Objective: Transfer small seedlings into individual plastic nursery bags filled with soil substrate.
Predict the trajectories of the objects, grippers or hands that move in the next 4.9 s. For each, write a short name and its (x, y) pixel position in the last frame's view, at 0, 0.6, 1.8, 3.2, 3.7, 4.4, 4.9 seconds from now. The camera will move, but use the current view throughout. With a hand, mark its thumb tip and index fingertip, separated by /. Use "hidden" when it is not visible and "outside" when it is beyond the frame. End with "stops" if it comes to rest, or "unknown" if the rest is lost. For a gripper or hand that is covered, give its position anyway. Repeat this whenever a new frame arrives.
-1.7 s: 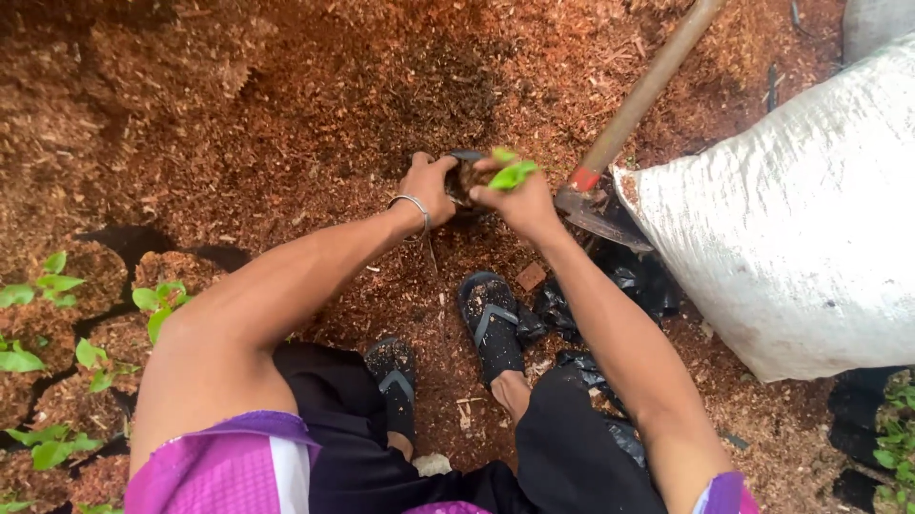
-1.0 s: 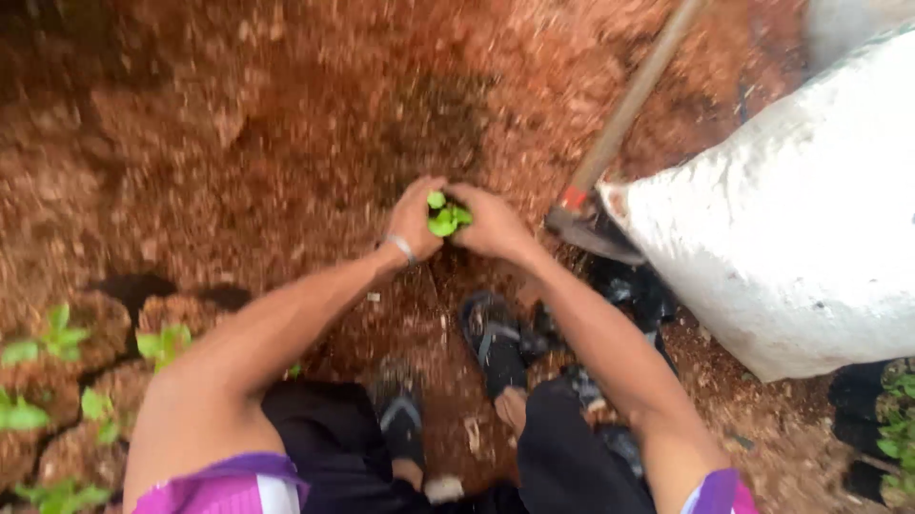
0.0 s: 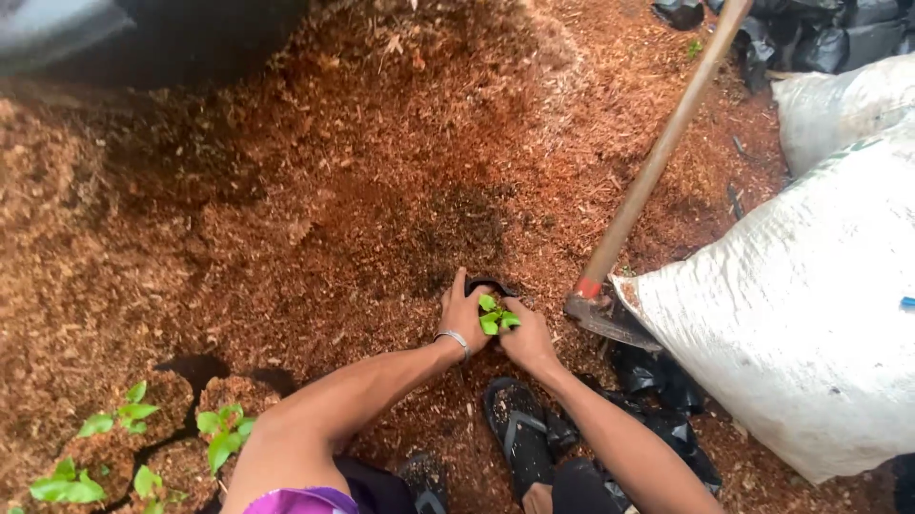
small green seedling: (496, 316) (434, 257) (422, 246) (424, 238) stops
black plastic nursery bag: (489, 303) (434, 238) (432, 241) (439, 234) (430, 229) (440, 236) (437, 235)
left hand: (498, 323)/(490, 290) (438, 254)/(426, 229) (442, 249)/(430, 228) (440, 248)/(415, 218) (434, 242)/(416, 213) (440, 250)/(434, 230) (435, 253)/(440, 235)
right hand: (505, 326)/(502, 299) (462, 254)/(446, 229) (468, 204)/(495, 158) (435, 222)/(426, 200) (442, 226)/(429, 212) (518, 234)/(516, 210) (459, 210)/(446, 204)

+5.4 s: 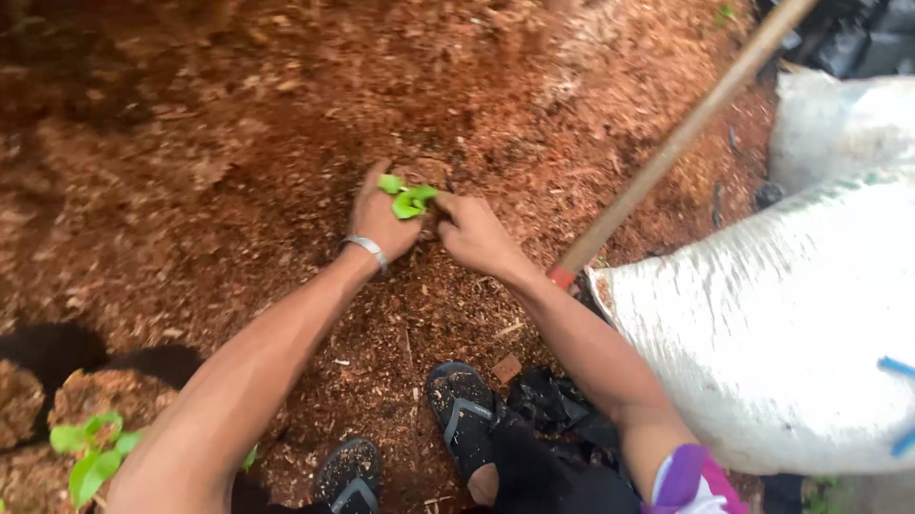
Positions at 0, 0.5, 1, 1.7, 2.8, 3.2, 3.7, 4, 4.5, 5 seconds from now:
small green seedling: (407, 197) (401, 194) (407, 198) (399, 200) (390, 158) (393, 166) (398, 165) (406, 167) (416, 156) (412, 154)
left hand: (417, 215)/(420, 186) (420, 221)/(403, 166) (427, 222)/(418, 177) (437, 217)/(364, 160) (409, 202)/(370, 173) (406, 215)/(366, 185) (402, 225)/(366, 199) (415, 215)/(378, 206) (406, 224)/(378, 200) (401, 221)/(393, 206)
right hand: (454, 221)/(430, 200) (474, 227)/(490, 184) (460, 185)/(457, 163) (459, 198)/(463, 189) (457, 203)/(464, 167) (454, 197)/(456, 163) (437, 220)/(433, 218) (459, 216)/(446, 202) (452, 238)/(425, 216) (455, 220)/(434, 203)

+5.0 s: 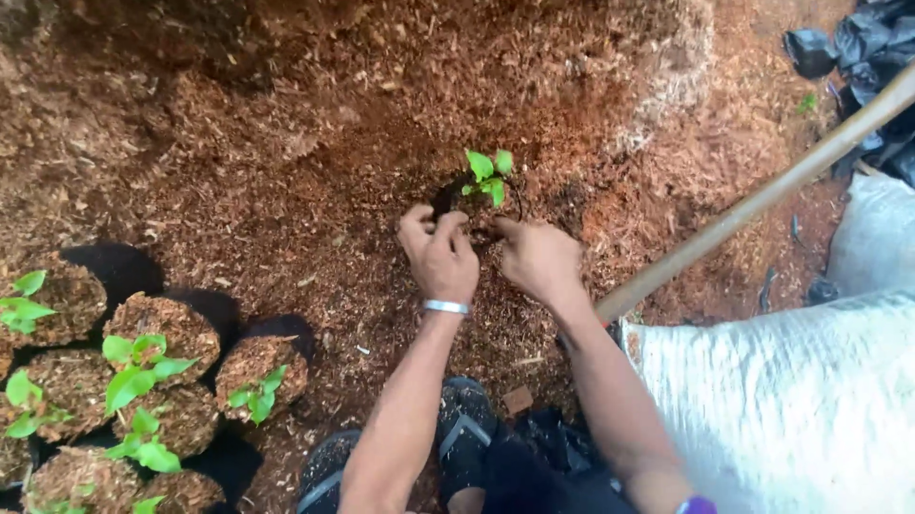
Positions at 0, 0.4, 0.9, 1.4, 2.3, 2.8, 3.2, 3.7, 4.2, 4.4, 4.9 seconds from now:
small green seedling: (488, 174) (492, 187) (484, 186) (475, 212) (498, 189) (488, 196) (499, 198) (481, 218) (465, 215) (475, 218) (471, 209)
black plastic nursery bag: (479, 204) (480, 212) (477, 216) (479, 217) (486, 220) (488, 223) (487, 216) (478, 222) stops
left hand: (459, 232)/(457, 216) (471, 235)/(460, 216) (469, 244)/(449, 204) (472, 235)/(451, 198) (459, 233)/(473, 206) (463, 237)/(472, 208) (507, 242)/(487, 202) (491, 222)/(474, 210) (481, 227)/(469, 203) stops
right hand: (511, 244)/(494, 223) (497, 259)/(488, 234) (511, 231)/(509, 195) (491, 237)/(482, 210) (508, 231)/(504, 215) (526, 230)/(516, 214) (494, 291)/(515, 236) (545, 244)/(537, 211) (506, 209)/(494, 184) (517, 207)/(496, 193) (530, 227)/(502, 202)

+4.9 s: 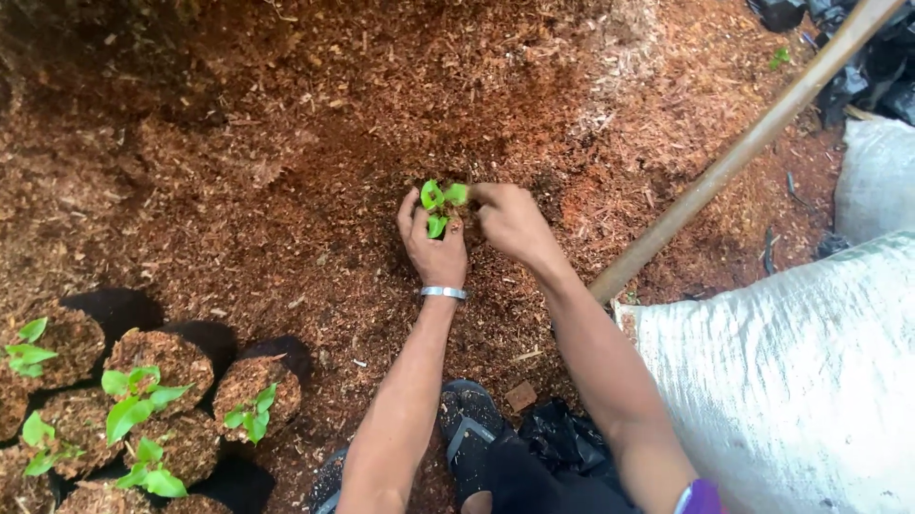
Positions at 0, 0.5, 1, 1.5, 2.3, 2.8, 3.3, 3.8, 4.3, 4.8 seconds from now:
small green seedling: (440, 204) (453, 197) (456, 193) (450, 205) (451, 197) (451, 201) (447, 196) (445, 196) (452, 186) (463, 201)
left hand: (459, 216)/(438, 196) (478, 223)/(439, 192) (470, 217)/(447, 193) (461, 216)/(444, 196) (461, 223)/(436, 189) (451, 236)/(432, 189) (465, 226)/(412, 184) (468, 237)/(400, 218) (438, 239)/(414, 200) (458, 244)/(420, 205)
right hand: (494, 212)/(467, 193) (523, 161)/(502, 139) (512, 186)/(507, 166) (468, 181)/(442, 173) (513, 167)/(492, 142) (507, 201)/(503, 187) (490, 192)/(472, 186) (480, 196)/(475, 168) (482, 224)/(484, 211) (477, 234)/(480, 198)

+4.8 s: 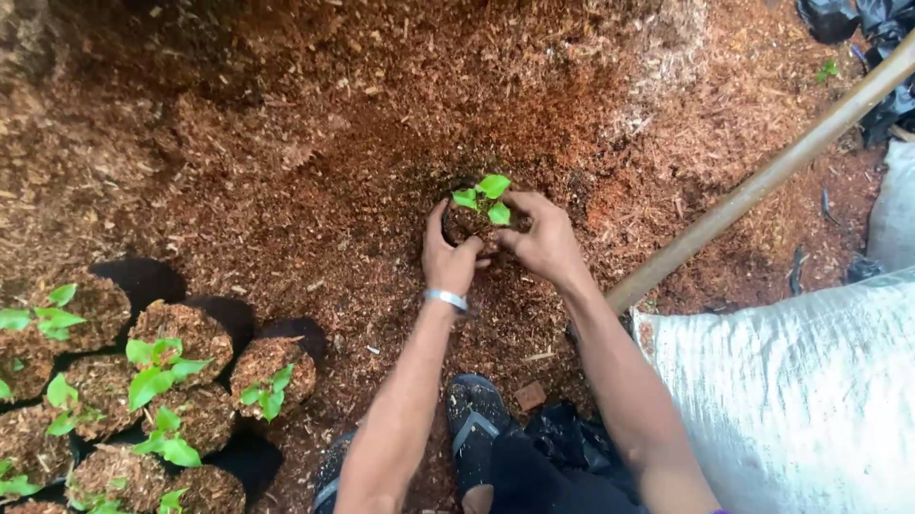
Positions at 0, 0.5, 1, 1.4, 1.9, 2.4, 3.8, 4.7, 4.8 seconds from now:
small green seedling: (486, 197) (494, 198) (490, 205) (484, 210) (486, 206) (485, 214) (497, 214) (497, 200) (501, 209)
left hand: (479, 241)/(442, 198) (465, 233)/(445, 199) (450, 223)/(450, 203) (455, 222)/(448, 190) (507, 224)/(477, 191) (507, 223)/(492, 204) (502, 232)/(474, 182) (484, 226)/(470, 199) (482, 232)/(468, 200)
right hand: (498, 232)/(504, 195) (498, 228)/(501, 205) (498, 238)/(509, 202) (489, 237)/(500, 201) (532, 226)/(520, 204) (547, 192)/(549, 161) (534, 199)/(500, 170) (538, 219)/(517, 183) (537, 214)/(523, 198)

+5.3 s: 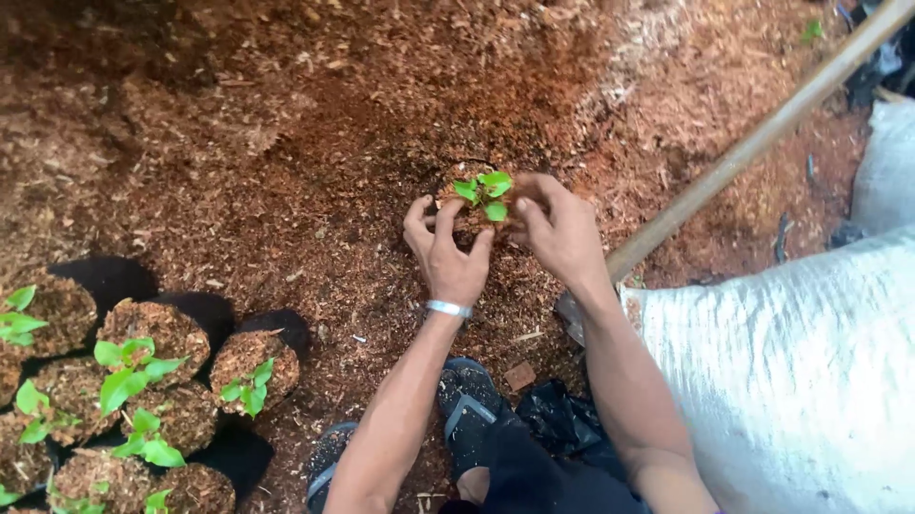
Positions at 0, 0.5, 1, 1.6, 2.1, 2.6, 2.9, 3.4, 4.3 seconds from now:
small green seedling: (485, 193) (486, 186) (485, 190) (498, 189) (483, 188) (483, 188) (483, 188) (487, 192) (479, 255)
black plastic nursery bag: (472, 204) (476, 200) (473, 203) (482, 203) (472, 205) (472, 205) (472, 205) (478, 209) (469, 268)
left hand: (489, 234)/(456, 201) (473, 226)/(455, 193) (461, 219)/(454, 189) (455, 226)/(453, 184) (472, 228)/(451, 192) (455, 285)/(423, 244) (474, 264)/(439, 223) (468, 230)/(447, 194) (138, 413)/(117, 374)
right hand: (521, 201)/(514, 181) (509, 176)/(473, 154) (513, 232)/(498, 219) (498, 236)/(481, 222) (531, 217)/(525, 201) (509, 224)/(506, 202) (495, 240)/(505, 207) (498, 242)/(486, 229) (502, 294)/(495, 296)

